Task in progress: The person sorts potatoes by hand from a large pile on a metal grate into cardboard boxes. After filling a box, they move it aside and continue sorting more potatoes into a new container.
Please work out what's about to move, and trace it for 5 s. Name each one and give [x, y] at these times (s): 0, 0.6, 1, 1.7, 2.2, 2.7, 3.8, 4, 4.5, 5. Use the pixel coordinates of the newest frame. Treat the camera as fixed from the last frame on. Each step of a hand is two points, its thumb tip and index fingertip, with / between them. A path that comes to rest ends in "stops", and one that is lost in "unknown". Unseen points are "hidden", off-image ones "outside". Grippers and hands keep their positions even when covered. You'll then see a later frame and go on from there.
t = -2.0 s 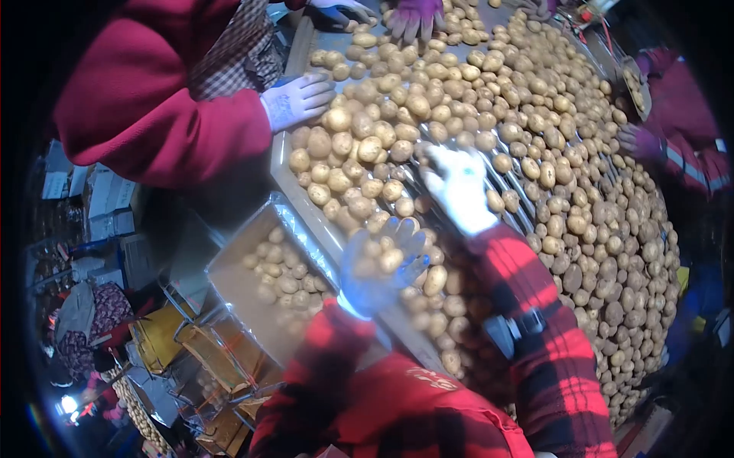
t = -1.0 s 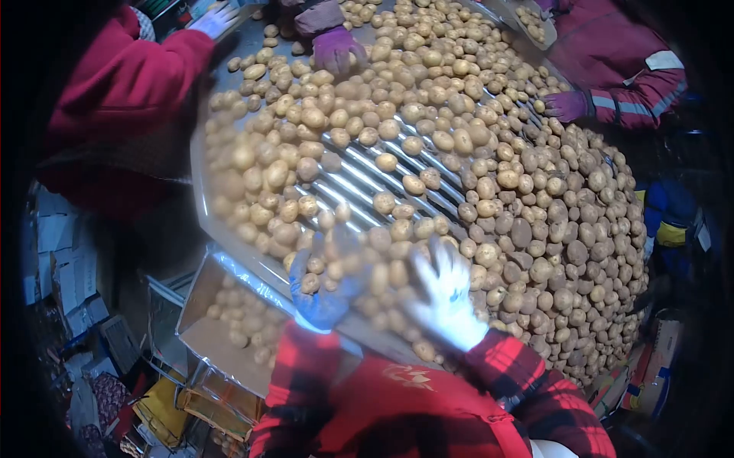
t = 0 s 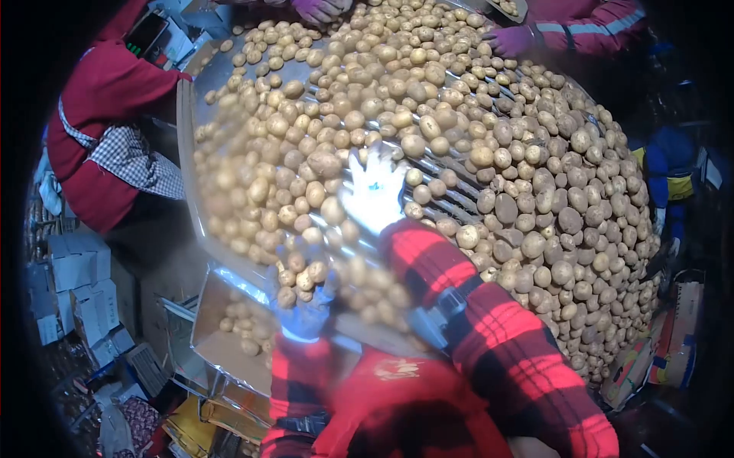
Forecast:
handful of small potatoes: [298, 278] [275, 287] [274, 301] [279, 334] [241, 361] hidden hidden hidden hidden hidden
left hand: [277, 271]/[285, 246] [257, 280]/[252, 262] [252, 304]/[259, 272] [304, 326]/[292, 304] [230, 361]/[222, 344] [206, 372]/[210, 354] [275, 359]/[268, 339] [264, 340]/[251, 325] [314, 259]/[304, 236] [314, 260]/[308, 242]
right hand: [342, 192]/[360, 153] [341, 286]/[321, 273] [323, 172]/[307, 163] [404, 231]/[396, 209] [366, 223]/[367, 206] [254, 376]/[245, 362] [392, 352]/[377, 337] [449, 325]/[454, 292] [344, 248]/[341, 211] [457, 302]/[450, 275]

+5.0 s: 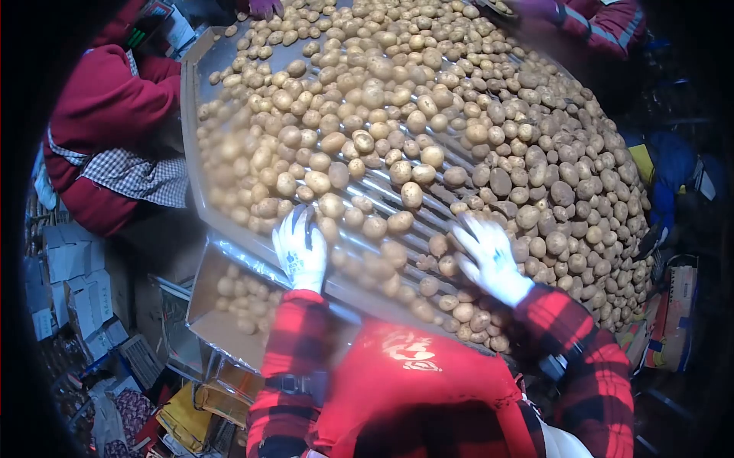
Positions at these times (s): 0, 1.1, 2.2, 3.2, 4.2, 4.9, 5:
oval tan potato: hidden hidden hidden [448, 147] [358, 275] [385, 274] [387, 275]
left hand: [315, 228]/[309, 209] [340, 168]/[341, 137] [368, 126]/[364, 105] [372, 214]/[374, 199] [344, 250]/[366, 242] [372, 245]/[394, 254] [378, 247]/[396, 256]
right hand: [456, 266]/[449, 238] [369, 175]/[353, 174] [482, 135]/[492, 114] [435, 151]/[436, 131] [411, 157]/[395, 149] [467, 198]/[459, 178] [449, 221]/[441, 196]

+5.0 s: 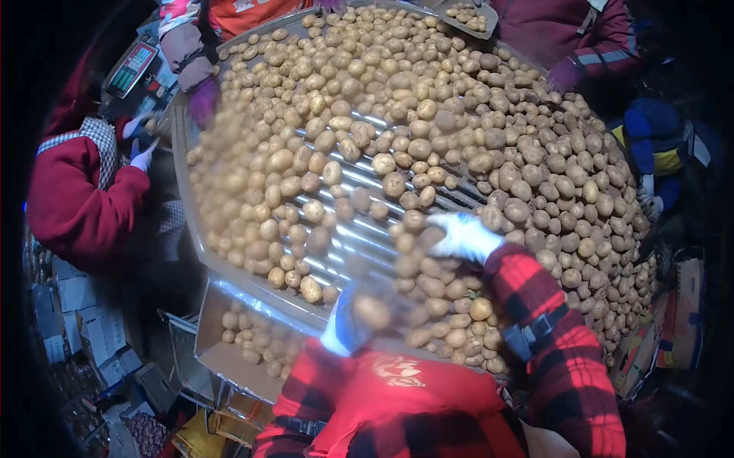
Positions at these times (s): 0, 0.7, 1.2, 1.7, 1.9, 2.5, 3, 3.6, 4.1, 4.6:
oval tan potato: [372, 310] [375, 316] [374, 318] [323, 366] hidden hidden hidden hidden hidden hidden
large round brown potato: hidden hidden [449, 230] [422, 306] [388, 332] [350, 368] [355, 382] [287, 388] [302, 428] [263, 447]
handful of blemished potatoes: hidden hidden [477, 254] [437, 337] [412, 364] [435, 298] [466, 257] [399, 318] [299, 432] [271, 424]
medium tan potato: hidden hidden hidden hidden hidden [422, 270] [373, 356] [283, 359] hidden hidden
left hand: [361, 285]/[379, 291] [365, 285]/[388, 283] [370, 285]/[396, 270] [310, 337]/[334, 312] [248, 359]/[244, 339] [355, 357]/[366, 331] [353, 359]/[380, 335] [270, 366]/[287, 344] [292, 424]/[295, 393] [258, 451]/[249, 443]
right hand: [432, 252]/[424, 226] [470, 179]/[467, 158] [450, 240]/[436, 230] [429, 327]/[408, 288] [394, 353]/[380, 315] [411, 290]/[410, 255] [449, 235]/[451, 237] [387, 311]/[384, 307] [293, 436]/[291, 430] [252, 416]/[257, 417]

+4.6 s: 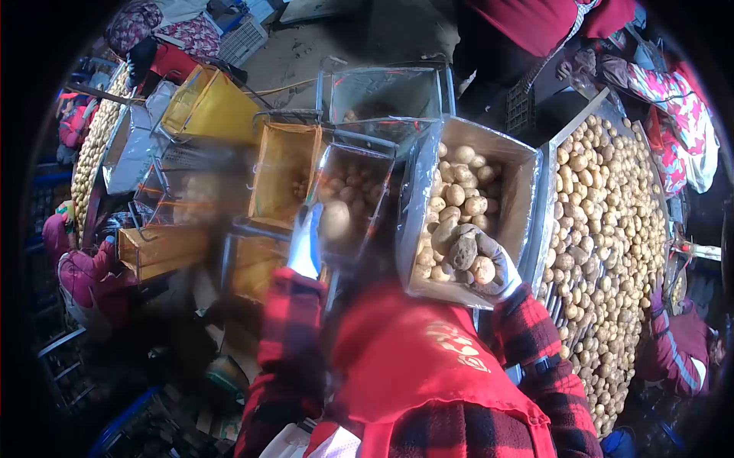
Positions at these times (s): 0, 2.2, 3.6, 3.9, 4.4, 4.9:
large tan potato: hidden hidden [581, 294] [569, 308] [523, 262] hidden
left hand: [333, 215]/[324, 194] [291, 283]/[286, 266] [591, 295]/[587, 282] [568, 322]/[579, 295] [529, 267]/[539, 254] [547, 287]/[559, 279]
right hand: [487, 236]/[459, 232] [479, 282]/[481, 257] [594, 303]/[581, 283] [562, 318]/[551, 302] [546, 346]/[563, 331] [590, 317]/[606, 312]

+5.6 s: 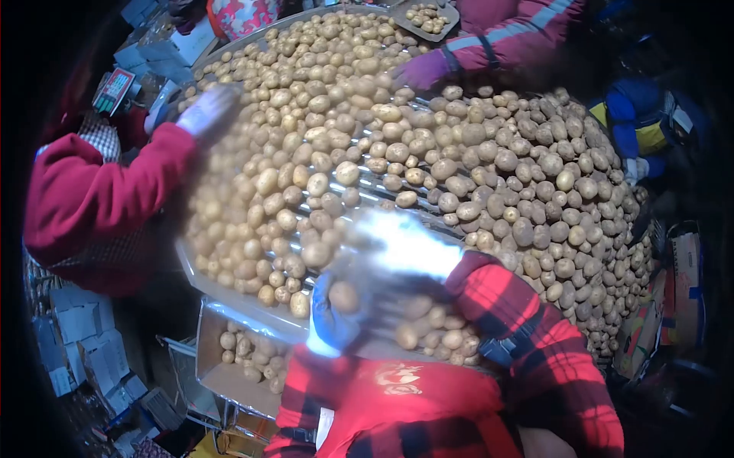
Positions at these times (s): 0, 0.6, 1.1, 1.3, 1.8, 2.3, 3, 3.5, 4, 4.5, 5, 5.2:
handful of medium potatoes: [344, 297] [367, 295] [374, 289] [379, 298] [362, 312] [356, 304] [376, 316] [369, 353] hidden hidden hidden hidden
round yellowish potato: hidden hidden hidden hidden hidden hidden hidden hidden hidden [346, 317] [260, 370] hidden
left hand: [348, 286]/[350, 264] [373, 286]/[380, 255] [351, 267]/[385, 246] [348, 267]/[386, 251] [336, 280]/[369, 268] [325, 280]/[355, 263] [381, 294]/[396, 277] [354, 330]/[386, 309] [264, 373]/[263, 355] [330, 340]/[338, 313] [266, 359]/[256, 347] [284, 311]/[274, 295]
right hand: [368, 237]/[363, 210] [399, 242]/[385, 217] [405, 219]/[406, 212] [439, 173]/[442, 152] [399, 222]/[396, 193] [418, 229]/[424, 213] [447, 174]/[442, 155] [427, 230]/[406, 213] [337, 317]/[334, 298] [350, 321]/[344, 298] [361, 288]/[335, 276] [366, 245]/[338, 227]

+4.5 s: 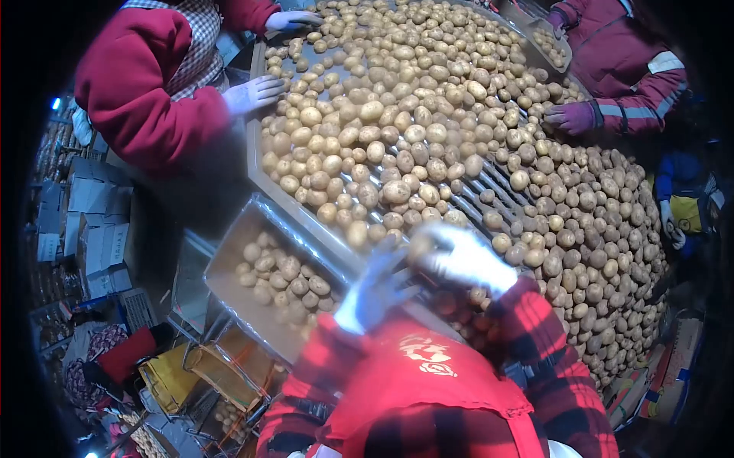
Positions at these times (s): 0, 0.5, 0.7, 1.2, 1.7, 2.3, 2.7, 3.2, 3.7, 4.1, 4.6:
round yellowish potato: [421, 247] [290, 282] hidden hidden hidden hidden hidden hidden hidden hidden hidden
left hand: [394, 266]/[404, 248] [302, 272]/[296, 257] [346, 229]/[344, 209] [360, 214]/[354, 193] [349, 216]/[345, 191] [351, 214]/[348, 193] [353, 216]/[347, 194] [354, 214]/[350, 193] [351, 212]/[350, 194] [352, 213]/[351, 195] [438, 230]/[445, 225]
right hand: [427, 250]/[422, 232] [423, 239]/[406, 218] [445, 200]/[430, 173] [471, 98]/[455, 80] [391, 246]/[373, 235] [418, 115]/[408, 94] [530, 137]/[534, 128] [405, 205]/[409, 177] [444, 188]/[447, 171] [494, 200]/[506, 185] [501, 195]/[500, 181]

